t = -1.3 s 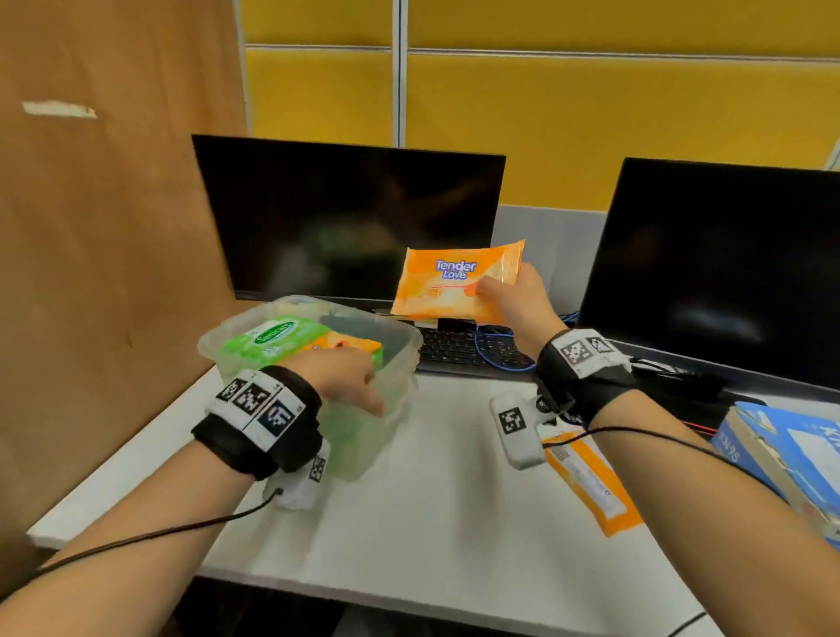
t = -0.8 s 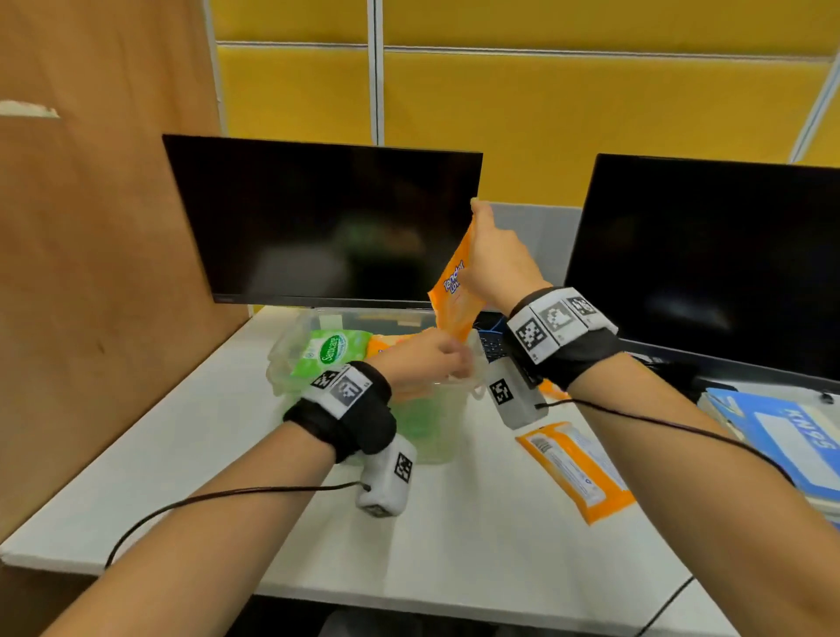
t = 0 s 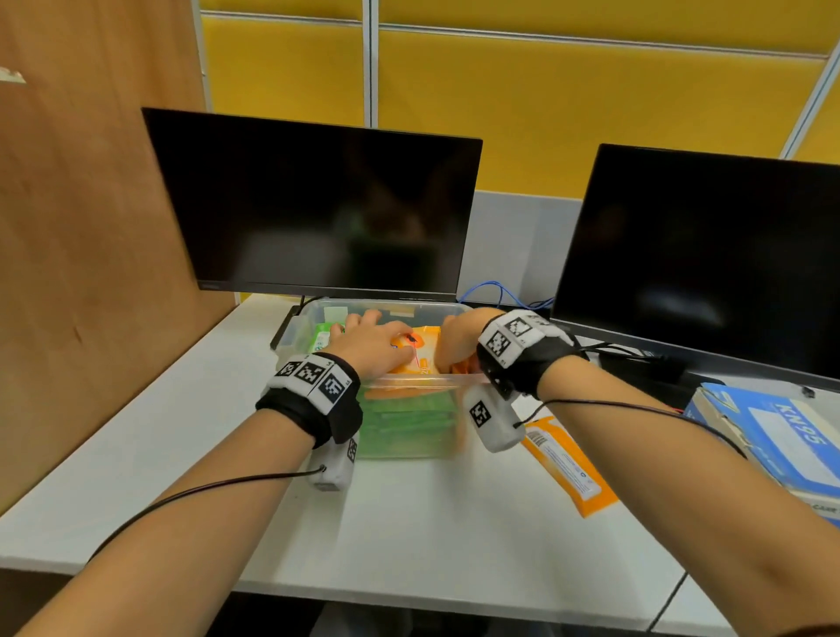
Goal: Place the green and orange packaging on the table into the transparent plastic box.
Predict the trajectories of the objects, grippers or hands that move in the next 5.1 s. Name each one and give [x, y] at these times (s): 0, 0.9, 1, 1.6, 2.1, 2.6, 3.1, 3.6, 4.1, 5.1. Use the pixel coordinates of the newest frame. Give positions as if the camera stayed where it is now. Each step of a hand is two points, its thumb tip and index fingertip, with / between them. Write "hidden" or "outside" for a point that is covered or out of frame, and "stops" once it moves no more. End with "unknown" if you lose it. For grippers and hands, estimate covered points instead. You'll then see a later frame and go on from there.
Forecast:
orange wipes pack: [568, 464] [551, 453] [539, 449] [491, 426] [480, 249] [343, 328] [337, 328] [358, 325] stops
orange wipes pack: [556, 374] [556, 374] [556, 374] [556, 374] [556, 374] [556, 374] [556, 374] [551, 351] [526, 381] [429, 326]
left hand: [412, 351]/[415, 333] [415, 347]/[402, 329] [414, 345]/[402, 330] [404, 345]/[395, 330] [381, 280]/[386, 294] [336, 313]/[322, 292] [400, 350]/[394, 329] [399, 333]/[400, 337] [409, 340]/[400, 319] [393, 307]/[399, 273]
right hand: [444, 367]/[452, 357] [534, 475]/[568, 453] [521, 462]/[550, 442] [467, 419]/[488, 420] [484, 270]/[497, 264] [344, 334]/[357, 311] [509, 328]/[513, 315] [496, 377]/[520, 369] [515, 361]/[517, 353] [407, 310]/[416, 265]

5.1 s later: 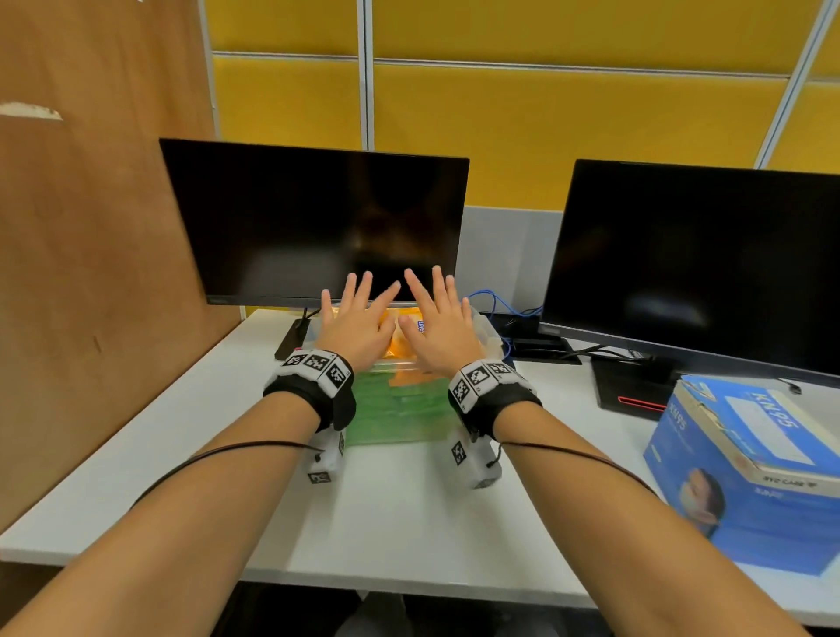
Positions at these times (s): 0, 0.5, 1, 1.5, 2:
blue KN95 mask box: [748, 466] [748, 466] [748, 466] [666, 445] [587, 424]
left hand: [389, 312]/[395, 280] [392, 337]/[393, 324] [418, 373]/[427, 337] [463, 410]/[477, 356] [474, 378]/[486, 349]
right hand: [402, 314]/[410, 273] [396, 343]/[394, 325] [571, 357]/[588, 339] [677, 391]/[703, 371] [601, 372]/[617, 362]

